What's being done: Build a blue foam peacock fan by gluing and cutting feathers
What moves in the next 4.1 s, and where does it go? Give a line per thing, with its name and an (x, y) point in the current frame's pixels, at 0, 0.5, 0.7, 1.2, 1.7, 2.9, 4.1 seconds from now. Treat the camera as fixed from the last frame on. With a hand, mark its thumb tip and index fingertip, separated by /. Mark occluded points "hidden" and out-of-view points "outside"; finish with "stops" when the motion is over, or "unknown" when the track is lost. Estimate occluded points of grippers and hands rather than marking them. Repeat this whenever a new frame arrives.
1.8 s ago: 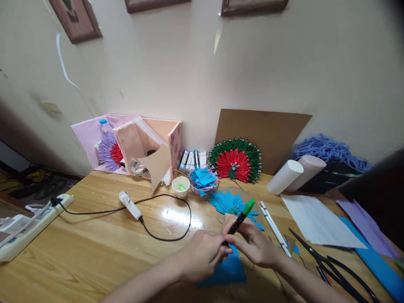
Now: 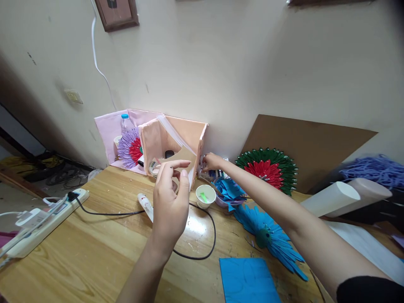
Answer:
white marker with red band: hidden hidden (213, 160) (253, 198) outside (303, 295) (309, 294)
small white marker cap: hidden hidden hidden hidden (273, 300) (234, 240) (234, 240)
left hand: (185, 171)/(189, 164) (189, 171)/(192, 165) (205, 176)/(209, 175) (269, 226)/(265, 236) (280, 294)/outside outside/(276, 293) outside/(281, 301)
right hand: (202, 172)/(204, 165) (203, 164)/(200, 163) (217, 166)/(212, 162) (282, 238)/(273, 214) (352, 285)/(335, 280) (275, 278)/(273, 275) (280, 277)/(281, 278)

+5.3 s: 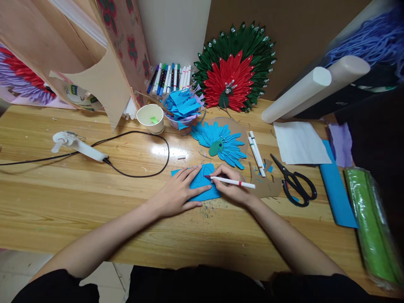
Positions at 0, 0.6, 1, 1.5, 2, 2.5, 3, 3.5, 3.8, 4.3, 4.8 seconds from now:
white marker with red band: (230, 181) (234, 177) (240, 179) (231, 182) (238, 182) (244, 189) (235, 195) (234, 195) (236, 200) (235, 194) (245, 196)
right hand: (213, 179)/(213, 179) (217, 172)/(217, 172) (220, 176)/(222, 178) (214, 180)/(213, 180) (219, 181)/(220, 182) (223, 184)/(221, 181) (218, 190)/(216, 187) (218, 191)/(215, 188) (218, 198)/(217, 199) (219, 189)/(217, 187) (224, 194)/(228, 197)

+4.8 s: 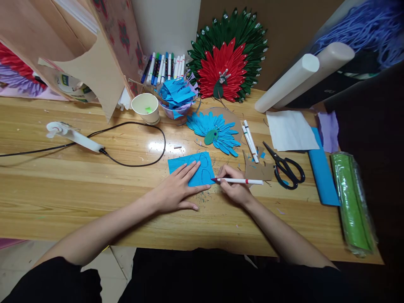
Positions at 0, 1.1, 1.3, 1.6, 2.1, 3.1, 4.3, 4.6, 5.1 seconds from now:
white marker with red band: (238, 180) (232, 176) (230, 177) (236, 179) (245, 172) (232, 181) (172, 140) stops
small white marker cap: (177, 146) (177, 146) (177, 146) (177, 146) (177, 146) (204, 174) hidden hidden hidden
folded blue sheet: hidden (195, 170) (195, 170) (195, 170) (198, 172) (198, 173) (191, 172) (193, 174) (218, 164)
black scissors: (284, 166) (284, 166) (284, 166) (284, 166) (284, 166) (284, 166) (284, 166) (279, 162) (313, 160)
right hand: (218, 180)/(222, 182) (216, 174)/(214, 172) (214, 175)/(211, 173) (218, 176)/(219, 177) (228, 167)/(226, 167) (222, 179)/(214, 178) (266, 154)/(264, 148) (274, 165)/(281, 162) (294, 162)/(282, 162)

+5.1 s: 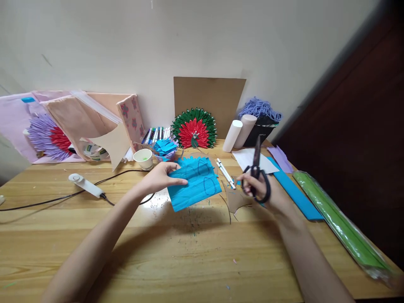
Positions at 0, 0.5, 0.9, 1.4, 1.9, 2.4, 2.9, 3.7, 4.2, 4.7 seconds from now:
folded blue sheet: (194, 184) (203, 180) (198, 174) (189, 166) (194, 170) (190, 166) (190, 167) (187, 168) (186, 171) (182, 171)
black scissors: (256, 173) (237, 182) (233, 183) (211, 203) (213, 201) (213, 200) (213, 199) (212, 202) (209, 206) (209, 207)
left hand: (189, 183)/(179, 181) (198, 173)/(199, 173) (195, 172)/(192, 167) (185, 169)/(183, 167) (189, 172)/(187, 170) (187, 166)/(181, 164) (188, 165)/(183, 158) (185, 166)/(180, 159) (182, 170)/(180, 162) (178, 164)/(177, 159)
right hand: (244, 176)/(243, 180) (219, 183)/(229, 186) (224, 180)/(223, 187) (220, 196)/(199, 208) (222, 196)/(205, 208) (214, 201)/(207, 209) (217, 200)/(207, 210) (212, 206)/(208, 213) (213, 210)/(207, 218) (214, 210)/(209, 219)

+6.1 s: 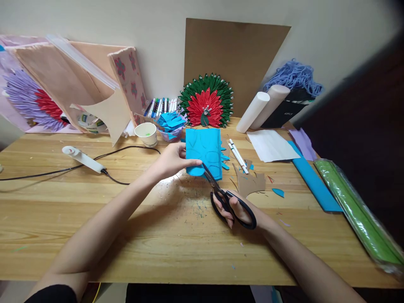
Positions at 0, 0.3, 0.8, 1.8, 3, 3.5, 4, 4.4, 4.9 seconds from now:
folded blue sheet: (204, 153) (206, 154) (215, 151) (210, 160) (212, 179) (212, 179) (203, 180) (203, 181) (195, 172)
left hand: (205, 163)/(200, 157) (204, 163)/(195, 157) (204, 163)/(195, 167) (204, 170)/(194, 174) (207, 167)/(198, 174) (206, 168)/(199, 174) (207, 163)/(201, 168) (210, 169)/(206, 173) (199, 165)/(191, 171)
right hand: (234, 200)/(220, 209) (232, 202)/(223, 210) (238, 199)/(221, 207) (233, 202)/(215, 210) (228, 206)/(212, 208) (222, 208)/(215, 209) (238, 210)/(213, 212) (240, 216)/(216, 215) (247, 216)/(213, 221)

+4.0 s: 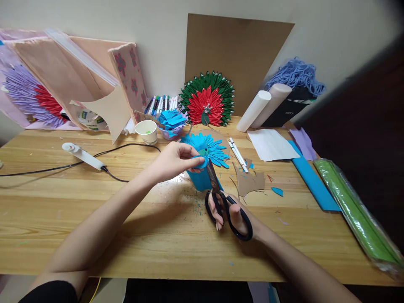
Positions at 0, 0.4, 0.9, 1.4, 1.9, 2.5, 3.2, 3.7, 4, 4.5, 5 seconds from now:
folded blue sheet: (203, 178) (203, 178) (195, 170) (200, 165) (204, 185) (206, 182) (204, 177) (213, 160) (213, 160) (205, 166) (207, 170)
black scissors: (218, 198) (222, 200) (223, 202) (225, 208) (223, 203) (223, 201) (222, 201) (249, 187) (247, 183) (273, 156) (269, 158)
small blue oval cutout: hidden hidden hidden hidden hidden hidden hidden (210, 177) (221, 185) (256, 153) (256, 156)
left hand: (207, 161)/(201, 166) (210, 167)/(206, 171) (199, 163)/(191, 169) (198, 165)/(190, 172) (211, 173)/(203, 181) (211, 174)/(201, 180) (206, 164)/(199, 168) (220, 177)/(210, 181) (235, 186)/(220, 190) (202, 159)/(196, 148) (199, 162)/(194, 150)
right hand: (237, 208)/(212, 210) (239, 214)/(215, 212) (246, 213)/(213, 219) (249, 218)/(218, 228) (248, 215)/(213, 219) (240, 216)/(215, 216) (215, 214)/(219, 212) (240, 196)/(226, 193) (224, 187)/(225, 188) (257, 153)/(260, 159) (259, 154)/(259, 162)

